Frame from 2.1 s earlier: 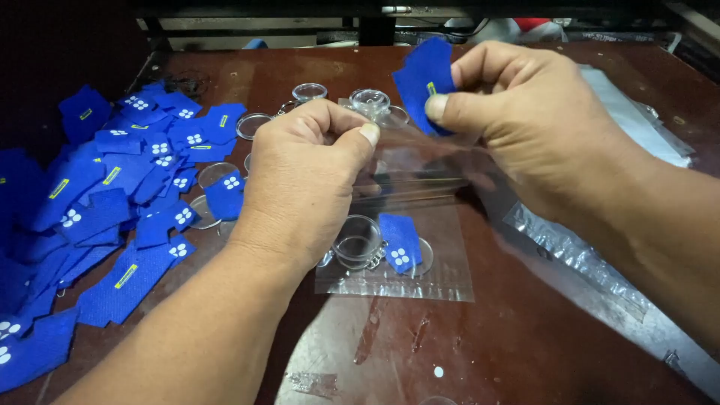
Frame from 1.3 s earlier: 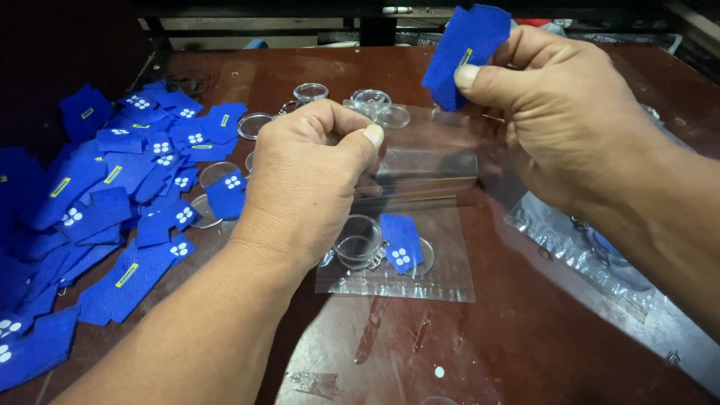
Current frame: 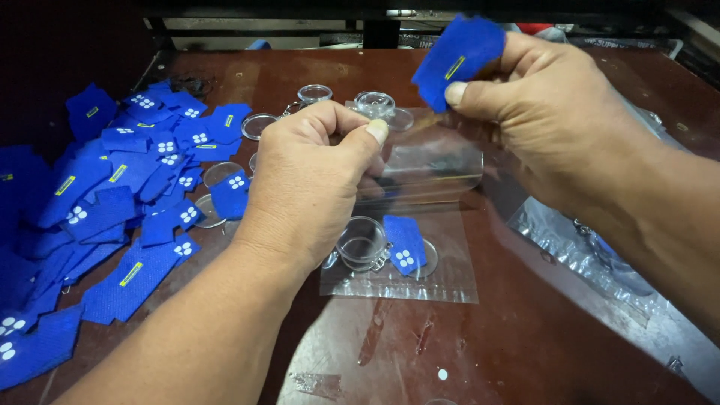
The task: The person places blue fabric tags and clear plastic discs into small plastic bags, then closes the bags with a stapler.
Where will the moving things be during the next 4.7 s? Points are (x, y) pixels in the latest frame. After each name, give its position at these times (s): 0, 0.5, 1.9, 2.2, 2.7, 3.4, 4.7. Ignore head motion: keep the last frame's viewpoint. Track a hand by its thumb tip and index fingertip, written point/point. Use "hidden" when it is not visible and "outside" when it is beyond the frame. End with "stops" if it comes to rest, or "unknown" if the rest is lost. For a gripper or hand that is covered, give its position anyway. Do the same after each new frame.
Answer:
blue fabric tag with yellow label: (457, 62) (453, 73) (448, 92) (449, 68) (440, 95) (459, 54) (453, 60)
left hand: (380, 126)/(381, 150) (378, 120)/(380, 148) (375, 133)/(374, 140) (380, 131)/(376, 140) (376, 131)/(374, 140) (379, 132)/(374, 142) (375, 134)/(385, 129)
right hand: (441, 98)/(437, 79) (435, 102)/(436, 89) (434, 122)/(435, 100) (429, 102)/(433, 82) (436, 110)/(431, 105) (457, 58)/(468, 48) (451, 75)/(465, 52)

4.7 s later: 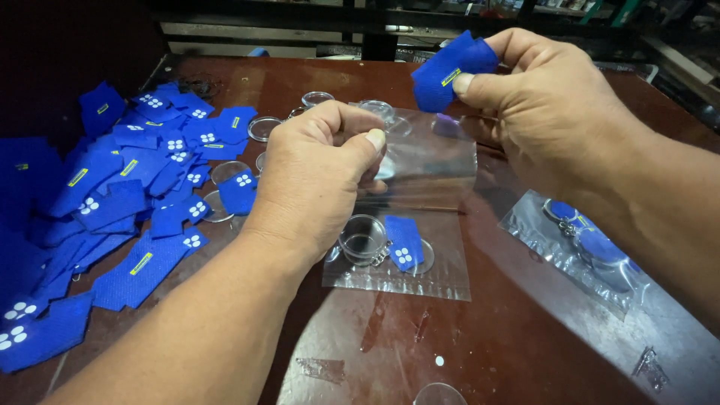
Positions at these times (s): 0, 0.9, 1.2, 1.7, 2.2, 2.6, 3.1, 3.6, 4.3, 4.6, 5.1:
blue fabric tag with yellow label: (452, 72) (444, 87) (436, 111) (440, 95) (433, 115) (444, 82) (435, 95) (435, 94) (433, 96) (441, 78) (437, 82)
left hand: (379, 137)/(388, 132) (377, 128)/(381, 143) (376, 128)/(380, 139) (378, 127)/(377, 140) (378, 127)/(379, 138) (376, 132)/(378, 144) (376, 129)/(379, 134) stops
right hand: (450, 86)/(463, 65) (439, 100)/(442, 83) (437, 122)/(445, 113) (438, 110)/(455, 93) (440, 118)/(448, 118) (445, 96)/(448, 83) (436, 104)/(442, 96) (436, 108)/(444, 102) (430, 118)/(431, 103) (441, 92)/(446, 87) (435, 93)/(444, 85)

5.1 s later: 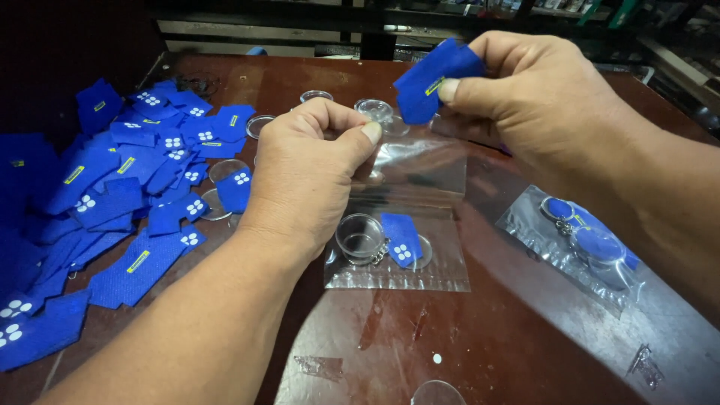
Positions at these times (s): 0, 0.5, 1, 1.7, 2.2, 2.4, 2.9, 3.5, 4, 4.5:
blue fabric tag with yellow label: (435, 81) (440, 73) (444, 67) (439, 94) (446, 70) (449, 71) (438, 79) (439, 88) (435, 97) (435, 103)
right hand: (433, 92)/(442, 84) (441, 74)/(437, 75) (448, 68)/(448, 72) (442, 91)/(445, 101) (451, 79)/(450, 81) (454, 76)/(452, 81) (443, 82)/(439, 87) (441, 82)/(439, 91) (441, 93)/(444, 106) (439, 105)/(444, 107)

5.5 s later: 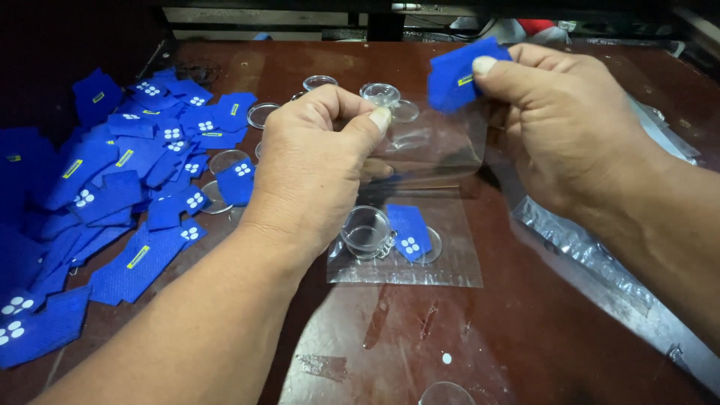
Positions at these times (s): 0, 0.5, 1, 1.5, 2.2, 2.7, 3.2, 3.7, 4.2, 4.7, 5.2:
blue fabric tag with yellow label: (465, 75) (459, 59) (435, 115) (424, 126) (431, 83) (423, 113) (442, 124) (434, 107) (407, 122) (407, 126) (397, 125)
clear plastic bag containing keyring parts and a small blue tag: (407, 189) (407, 187) (407, 188) (407, 189) (412, 164) (420, 157) (418, 138) (435, 113) (416, 121) (419, 121) (409, 119)
left hand: (386, 114)/(385, 132) (385, 113)/(381, 131) (386, 111)/(383, 126) (379, 108)/(378, 109) (387, 127)/(380, 116) (333, 46)/(348, 85) (408, 102)/(390, 100) (402, 97)/(377, 156) (397, 108)/(383, 136) (407, 123)/(408, 134) (380, 84)/(342, 151)
right hand: (471, 68)/(477, 78) (465, 55)/(461, 64) (440, 95)/(446, 119) (448, 115)/(432, 101) (466, 65)/(461, 27) (478, 50)/(473, 20) (475, 76)/(448, 111) (462, 93)/(462, 110) (448, 121)/(449, 119) (441, 119)/(437, 128) (452, 108)/(430, 149)

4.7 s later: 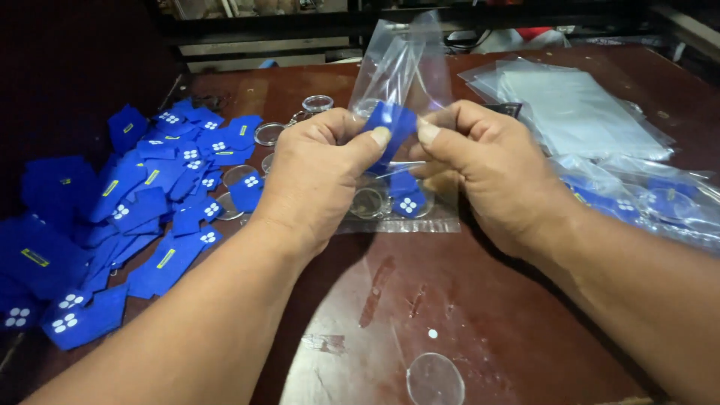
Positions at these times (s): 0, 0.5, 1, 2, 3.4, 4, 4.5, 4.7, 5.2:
blue fabric tag with yellow label: (389, 135) (380, 135) (401, 111) (399, 130) (386, 175) stops
clear plastic bag containing keyring parts and a small blue tag: (399, 130) (389, 129) (405, 122) (409, 104) (368, 138) (371, 142) (372, 144) (373, 146) (367, 142)
left hand: (389, 133)/(390, 142) (362, 101)/(332, 159) (393, 145)/(389, 127) (399, 66)/(393, 88) (347, 114)/(344, 135) (347, 117)/(349, 136) (348, 117)/(348, 137) (351, 118)/(350, 138) (343, 116)/(343, 135)
right hand: (419, 128)/(417, 136) (428, 118)/(412, 154) (442, 105)/(453, 108) (488, 85)/(436, 117) (473, 92)/(412, 131) (474, 94)/(413, 130) (471, 94)/(414, 125) (469, 96)/(413, 126) (462, 99)/(411, 128)

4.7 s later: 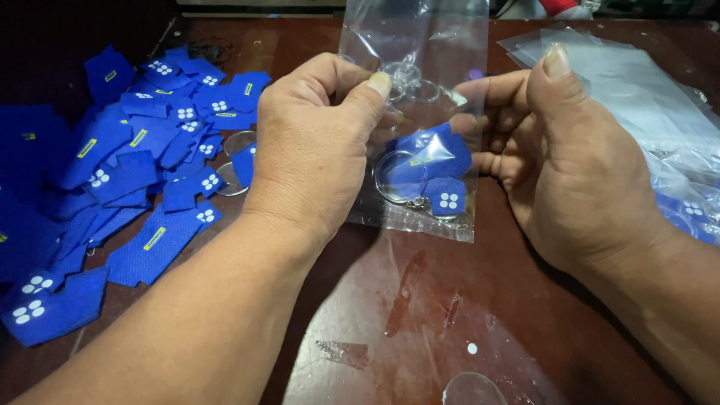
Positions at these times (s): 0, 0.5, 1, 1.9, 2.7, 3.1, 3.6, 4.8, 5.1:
clear plastic bag containing keyring parts and a small blue tag: (412, 116) (405, 110) (404, 114) (405, 109) (404, 115) (404, 120) (404, 122) (405, 130) (404, 130)
left hand: (388, 78)/(385, 103) (379, 75)/(377, 100) (380, 75)/(378, 99) (378, 76)/(376, 103) (377, 77)/(372, 102) (377, 79)/(372, 101) (378, 80)/(373, 104) (370, 82)/(371, 103) (369, 80)/(367, 104)
right hand: (559, 56)/(460, 95) (544, 60)/(457, 98) (538, 62)/(458, 99) (524, 67)/(456, 100) (525, 64)/(456, 103) (540, 61)/(465, 99) (553, 54)/(469, 97) (514, 66)/(450, 102) (524, 62)/(454, 97)

